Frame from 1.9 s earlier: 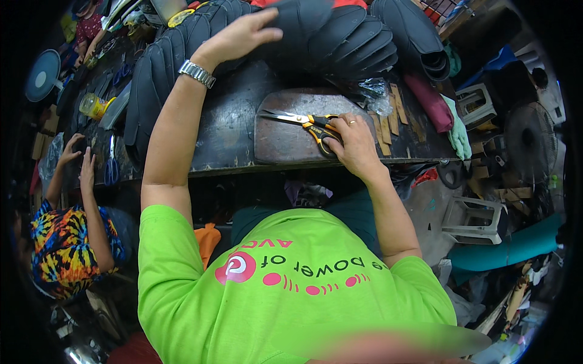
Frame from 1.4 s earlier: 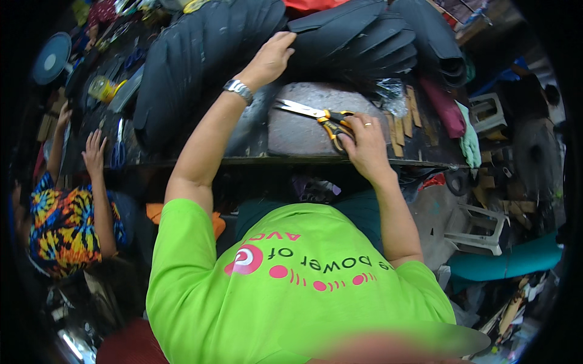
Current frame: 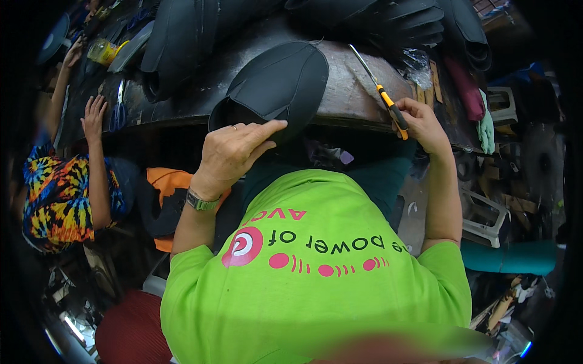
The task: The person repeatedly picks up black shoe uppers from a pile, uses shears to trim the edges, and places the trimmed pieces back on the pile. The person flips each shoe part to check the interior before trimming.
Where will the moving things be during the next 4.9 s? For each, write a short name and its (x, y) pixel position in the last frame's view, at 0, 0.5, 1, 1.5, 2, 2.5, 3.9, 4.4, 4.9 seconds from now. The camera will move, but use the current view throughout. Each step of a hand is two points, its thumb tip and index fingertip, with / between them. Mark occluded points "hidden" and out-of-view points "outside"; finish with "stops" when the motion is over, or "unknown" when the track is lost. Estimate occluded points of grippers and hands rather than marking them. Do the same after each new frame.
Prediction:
yellow and black shears: (382, 92) (350, 123) (362, 122) (374, 125) (360, 116) (352, 109) (335, 127) (336, 125) (367, 99)
black shoe upper with teal lining: (271, 91) (272, 108) (265, 115) (267, 118) (267, 121) (267, 120) (255, 125) (255, 127) (268, 123)
left hand: (270, 144)/(278, 118) (251, 156)/(256, 126) (244, 167)/(248, 142) (250, 169)/(254, 146) (251, 172)/(255, 148) (252, 173)/(255, 150) (225, 177)/(222, 153) (225, 179)/(226, 156) (199, 131)/(215, 121)
right hand: (392, 112)/(391, 113) (369, 132)/(360, 148) (373, 159)/(388, 140) (383, 161)/(398, 143) (371, 143)/(384, 137) (361, 134)/(378, 130) (371, 126)/(335, 156) (354, 130)/(344, 148) (370, 129)/(382, 121)

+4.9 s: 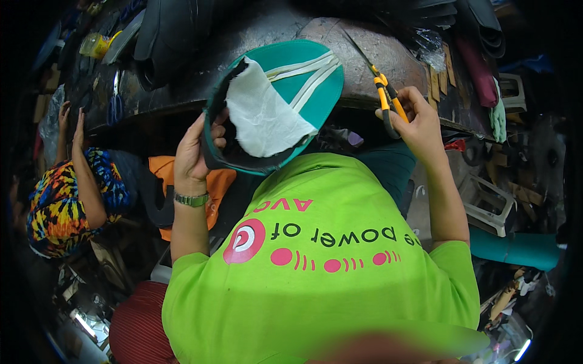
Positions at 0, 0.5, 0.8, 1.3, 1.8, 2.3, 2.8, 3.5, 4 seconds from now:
yellow and black shears: (379, 80) (377, 87) (392, 66) (400, 57) stops
black shoe upper with teal lining: (273, 105) (272, 98) (267, 97) (256, 85) (283, 52) outside outside outside outside
left hand: (199, 116)/(216, 105) (199, 122)/(224, 109) (186, 120)/(207, 120) (203, 103)/(235, 81) (223, 135)/(229, 86) outside outside outside (317, 6)/outside
right hand: (383, 111)/(395, 103) (389, 117)/(402, 106) (405, 92)/(419, 84) (323, 105)/(292, 86) (348, 37)/outside (347, 2)/outside outside outside (408, 2)/outside

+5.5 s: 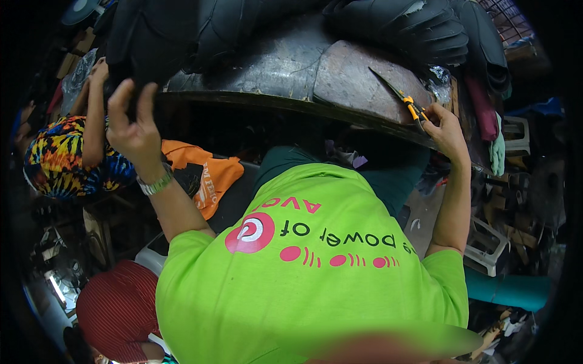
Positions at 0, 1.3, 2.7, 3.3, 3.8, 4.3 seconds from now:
yellow and black shears: (407, 102) (395, 105) (373, 130) (373, 129) (372, 126) (384, 121)
black shoe upper with teal and grey lining: (150, 41) (308, 89) (293, 109) stops
left hand: (161, 89)/(147, 79) (287, 119)/(258, 118) (252, 137)/(247, 128) (254, 141)/(250, 127) (257, 143)/(252, 129) (259, 143)/(253, 130)
right hand: (425, 122)/(427, 116) (397, 120)/(397, 130) (393, 144)/(367, 145) (394, 141)/(367, 147) (383, 147)/(369, 144) (383, 149)/(402, 140)

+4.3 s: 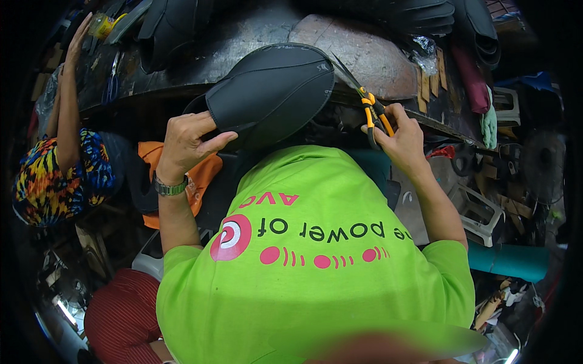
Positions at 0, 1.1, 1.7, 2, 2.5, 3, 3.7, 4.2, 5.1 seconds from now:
yellow and black shears: (366, 97) (359, 97) (373, 86) (365, 81) (357, 64) (342, 88) (369, 70) (371, 62) (371, 62)
black shoe upper with teal and grey lining: (269, 95) (269, 94) (253, 82) (256, 79) (255, 80) (252, 92) (227, 62) (257, 60) (345, 18)
left hand: (231, 137)/(223, 124) (237, 135)/(229, 123) (181, 100)/(209, 88) (188, 101)/(201, 99) (190, 104)/(205, 102) (195, 125)/(194, 132) (164, 111)/(187, 81) (222, 106)/(229, 59) (266, 69)/(279, 64)
right hand: (367, 127)/(387, 117) (359, 126)/(373, 120) (377, 113)/(386, 106) (376, 109)/(388, 96) (367, 87)/(380, 82) (367, 93)/(354, 111) (382, 95)/(392, 85) (326, 61)/(267, 97) outside

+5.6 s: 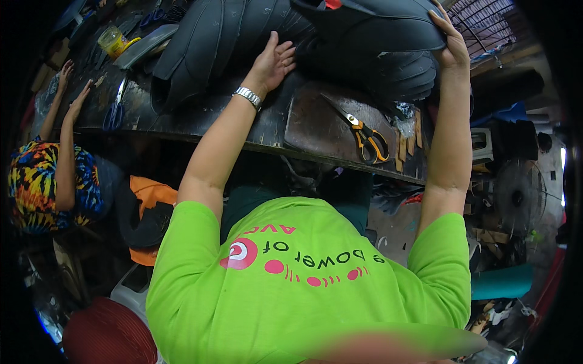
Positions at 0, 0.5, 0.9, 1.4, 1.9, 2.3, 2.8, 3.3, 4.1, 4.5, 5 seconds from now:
yellow and black shears: (358, 127) (358, 127) (358, 127) (358, 127) (358, 127) (356, 126) (353, 125) (349, 158) (341, 101) stops
black shoe upper with teal and grey lining: (375, 23) (407, 45) (391, 51) (363, 44) (352, 46) (349, 40) stops
black shoe upper with white lining: (184, 59) (184, 59) (184, 59) (184, 59) (184, 59) (184, 59) (177, 59) (314, 133) (342, 146) (341, 155) (315, 185)
left hand: (275, 33)/(294, 42) (298, 53)/(302, 44) (297, 48)/(304, 42) (289, 44)/(306, 48) (294, 54)/(291, 43) (239, 87)/(239, 72) (169, 111)/(157, 102) (288, 191)/(290, 177) (293, 214)/(291, 199) (290, 217)/(285, 201) (284, 173)/(298, 138)
right hand: (434, 18)/(431, 6) (465, 66)/(460, 45) (448, 52)/(441, 31) (388, 19)/(386, 7) (386, 23)/(399, 10) (368, 126)/(376, 119) (367, 147)/(372, 138) (349, 159)/(354, 155) (384, 146)/(351, 140) (333, 149)/(312, 152) (338, 191)/(308, 161)

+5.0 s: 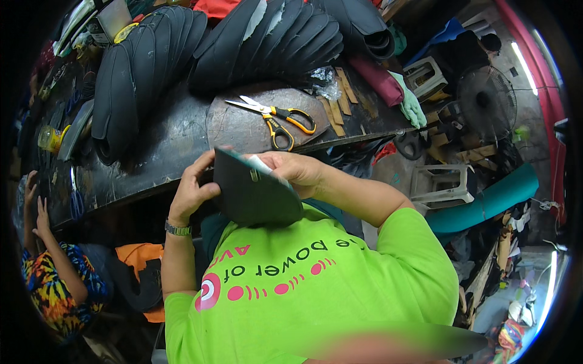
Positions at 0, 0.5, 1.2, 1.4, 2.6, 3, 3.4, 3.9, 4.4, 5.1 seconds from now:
yellow and black shears: (270, 113) (270, 113) (270, 113) (270, 113) (277, 112) (272, 131) (256, 120) (256, 121) (258, 128) (302, 141)
black shoe upper with white lining: (255, 189) (245, 181) (237, 158) (230, 149) (211, 187) (207, 183) (206, 183) (204, 187) (193, 177) (190, 157)
left hand: (220, 193)/(226, 153) (201, 219)/(205, 206) (222, 172)/(224, 163) (218, 142)/(222, 126) (200, 164)/(206, 147) (185, 159)/(193, 144) (185, 149)/(197, 137) (178, 147)/(190, 139) (180, 160)/(184, 140) (212, 193)/(224, 182)
right hand: (269, 189)/(233, 172) (282, 153)/(241, 125) (255, 138)/(242, 120) (246, 112)/(244, 92) (296, 128)/(299, 115) (286, 160)/(285, 142) (286, 140)/(283, 116) (278, 143)/(281, 126) (282, 151)/(278, 135) (330, 158)/(318, 131)

